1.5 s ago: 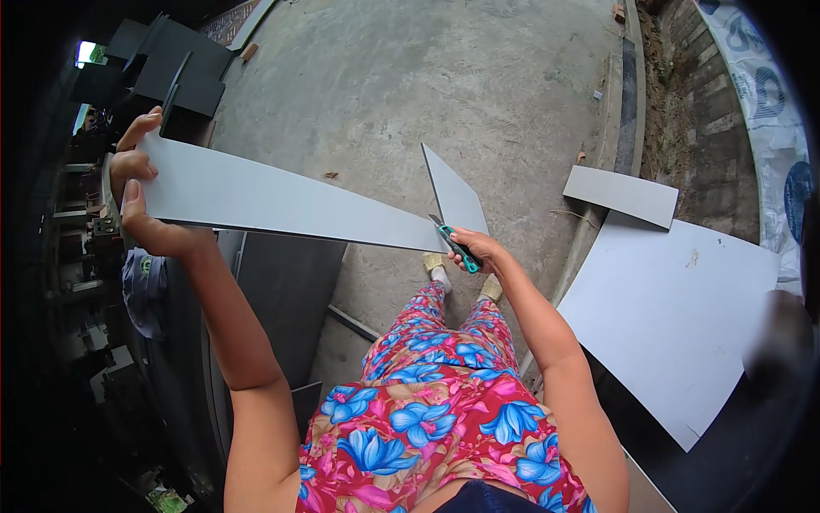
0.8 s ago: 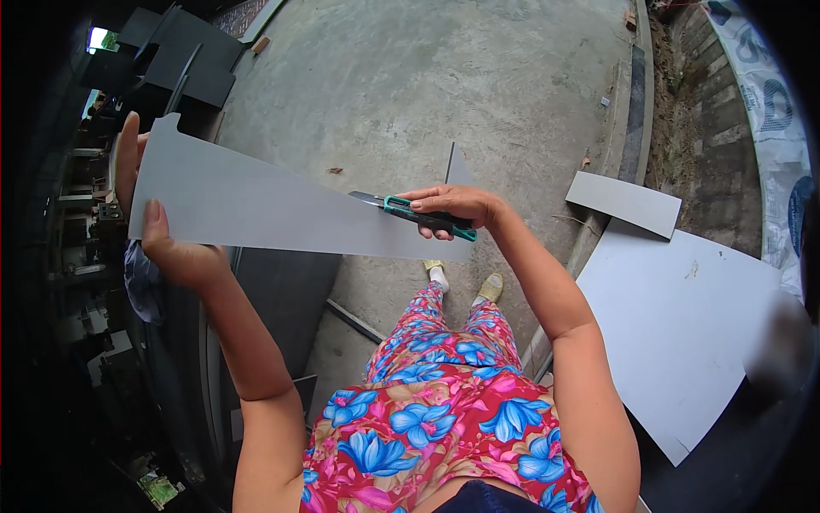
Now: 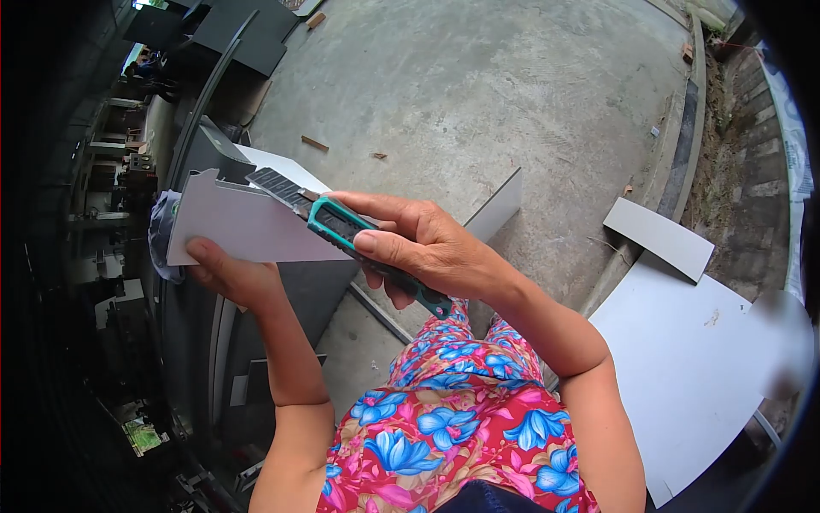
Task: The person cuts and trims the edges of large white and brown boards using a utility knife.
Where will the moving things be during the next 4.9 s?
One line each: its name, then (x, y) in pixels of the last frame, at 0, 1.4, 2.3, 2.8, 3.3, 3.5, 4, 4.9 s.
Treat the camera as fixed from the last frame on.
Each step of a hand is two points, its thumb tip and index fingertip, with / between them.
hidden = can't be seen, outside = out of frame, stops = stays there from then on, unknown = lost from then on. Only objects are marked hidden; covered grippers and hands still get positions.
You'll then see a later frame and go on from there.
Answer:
large notched white board: (288, 233) (359, 238) (363, 240) (365, 241) (344, 231) (357, 222) (363, 251) (407, 292)
teal and black utility knife: (348, 233) (477, 246) (512, 213) (502, 236) (499, 175) (474, 212) (535, 211) (425, 263)
right hand: (363, 235)/(334, 197) (485, 257)/(484, 241) (526, 225)/(515, 206) (506, 243)/(499, 229) (496, 191)/(495, 180) (469, 227)/(466, 217) (528, 220)/(529, 213) (439, 270)/(437, 260)

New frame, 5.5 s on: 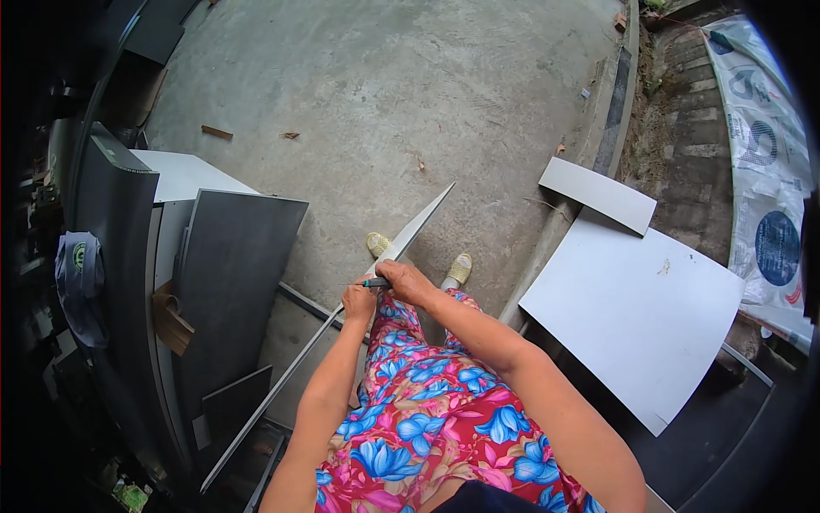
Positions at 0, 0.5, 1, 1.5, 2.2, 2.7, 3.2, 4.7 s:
large notched white board: (391, 256) (395, 276) (435, 293) (456, 333) (472, 297) (474, 337) (501, 300) (556, 316)
teal and black utility knife: (377, 282) (435, 266) (499, 260) (542, 200) (490, 348) (571, 213) (651, 195) hidden
left hand: (377, 288)/(370, 276) (381, 298)/(381, 289) (387, 353)/(384, 351) (390, 412)/(386, 413) (402, 372)/(398, 370) (379, 445)/(374, 447) (402, 444)/(390, 445) (351, 298)/(154, 228)
right hand: (387, 289)/(384, 275) (440, 276)/(432, 269) (501, 257)/(489, 259) (542, 208)/(547, 195) (504, 358)/(481, 334) (568, 203)/(566, 206) (654, 193)/(647, 189) unknown

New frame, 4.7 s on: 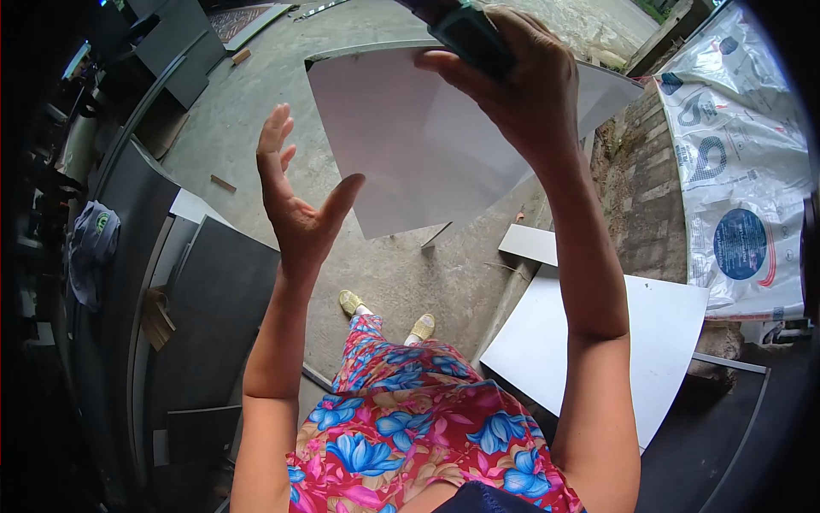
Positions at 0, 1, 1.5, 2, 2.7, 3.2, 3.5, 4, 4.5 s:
large notched white board: (429, 141) (498, 150) (584, 184) (568, 160) (489, 137) (457, 189) (425, 210) (400, 218) (425, 213)
teal and black utility knife: (461, 32) (584, 133) (707, 148) (595, 149) (597, 148) (516, 156) (503, 210) (458, 260) (468, 248)
left hand: (358, 167)/(296, 115) (459, 120)/(447, 112) (542, 153)/(533, 143) (513, 110)/(501, 105) (365, 90)/(351, 77) (433, 119)/(415, 76) (310, 124)/(311, 97) (364, 140)/(343, 98) (410, 136)/(405, 96)
right hand: (429, 65)/(464, 38) (587, 141)/(570, 116) (712, 166)/(713, 136) (606, 156)/(576, 107) (601, 126)/(589, 129) (500, 151)/(504, 152) (510, 216)/(493, 217) (455, 244)/(450, 253) (473, 234)/(457, 238)

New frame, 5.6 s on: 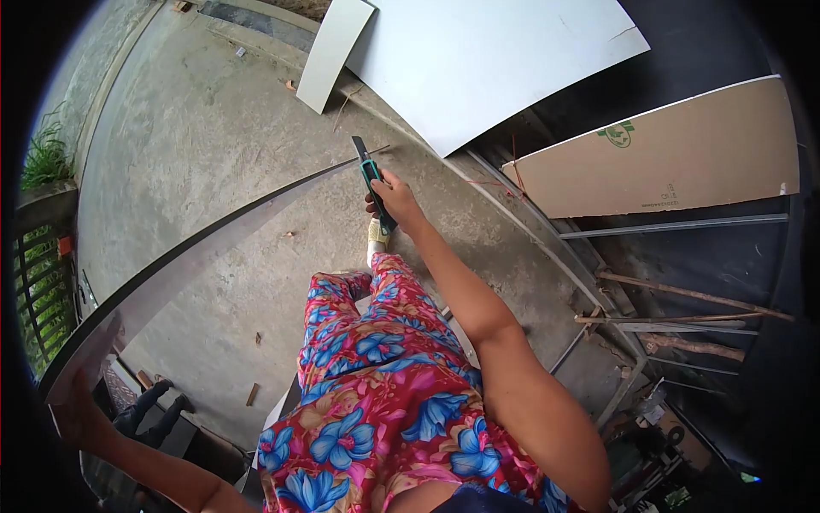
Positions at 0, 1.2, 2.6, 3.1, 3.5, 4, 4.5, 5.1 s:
large notched white board: (173, 276) (194, 217) (234, 153) (235, 125) (151, 163) (93, 284) (95, 219) (174, 170)
teal and black utility knife: (373, 182) (381, 171) (392, 192) (414, 169) (420, 192) (394, 233) (420, 247) (380, 198)
right hand: (373, 183)/(369, 177) (386, 177)/(387, 168) (389, 187)/(388, 190) (415, 172)/(411, 167) (425, 192)/(417, 184) (391, 230)/(388, 233) (418, 248)/(426, 243) (376, 202)/(382, 196)

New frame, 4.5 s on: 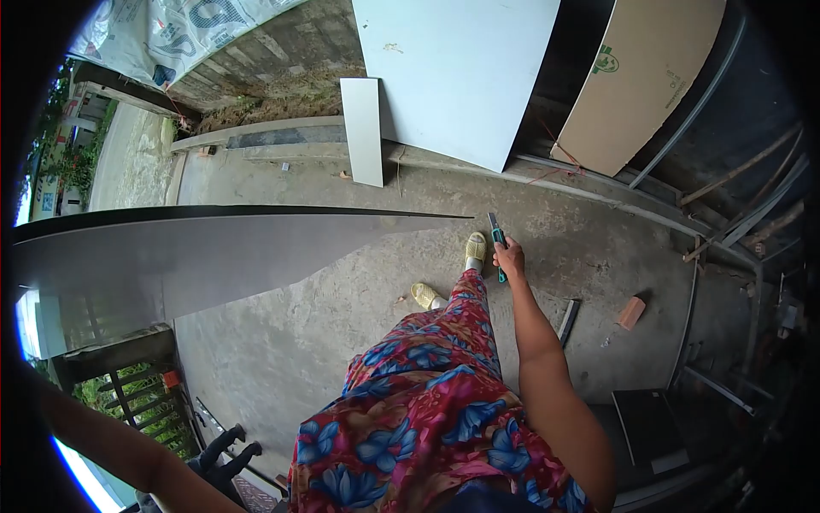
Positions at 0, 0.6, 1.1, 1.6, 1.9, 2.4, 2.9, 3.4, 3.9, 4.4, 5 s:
large notched white board: (205, 256) (266, 196) (255, 181) (250, 186) (255, 193) (241, 212) (244, 214) (235, 200) (287, 145) (333, 53) (415, 32)
teal and black utility knife: (498, 244) (443, 212) (363, 182) (376, 204) (448, 228) (370, 221) (434, 215) (292, 185) (388, 96) (473, 34) (563, 56)
right hand: (496, 243)/(503, 239) (441, 216)/(445, 211) (370, 215)/(378, 172) (391, 204)/(375, 206) (446, 227)/(447, 230) (383, 219)/(365, 220) (436, 224)/(442, 219) (312, 219)/(316, 177) (358, 142)/(382, 116) (451, 53)/(463, 63) (532, 46)/(536, 62)

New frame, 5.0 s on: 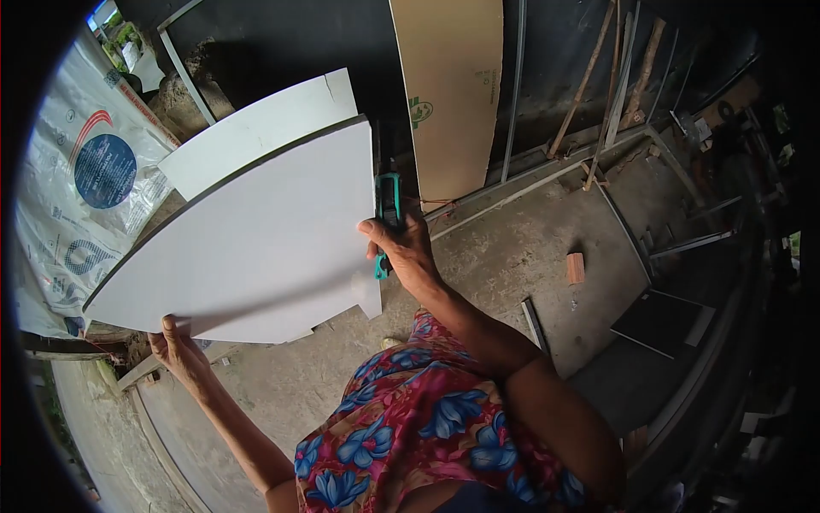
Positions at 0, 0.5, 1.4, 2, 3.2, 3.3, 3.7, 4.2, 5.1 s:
large notched white board: (263, 250) (397, 79) (461, 42) (444, 45) (446, 52) stops
teal and black utility knife: (387, 209) (582, 90) (526, 27) (505, 37) (419, 179) (409, 190) (397, 218) (382, 248) (335, 284)
small beige rectangular panel: (264, 327) (264, 327) (264, 327) (264, 327) (264, 327) (264, 327) (264, 327) (264, 327) (228, 276)
left hand: (164, 321)/(159, 310) (279, 113)/(283, 115) (434, 23)/(401, 16) (423, 33)/(384, 18) (229, 133)/(223, 111) (225, 138)/(221, 118) (210, 211)/(202, 198) (233, 288)/(227, 281) (238, 270)/(238, 267)
right hand: (359, 226)/(369, 229) (569, 75)/(563, 82) (518, 24)/(518, 30) (497, 37)/(497, 39) (413, 189)/(415, 187) (404, 200)/(406, 197) (395, 230)/(399, 227) (384, 260)/(391, 258) (330, 297)/(338, 296)

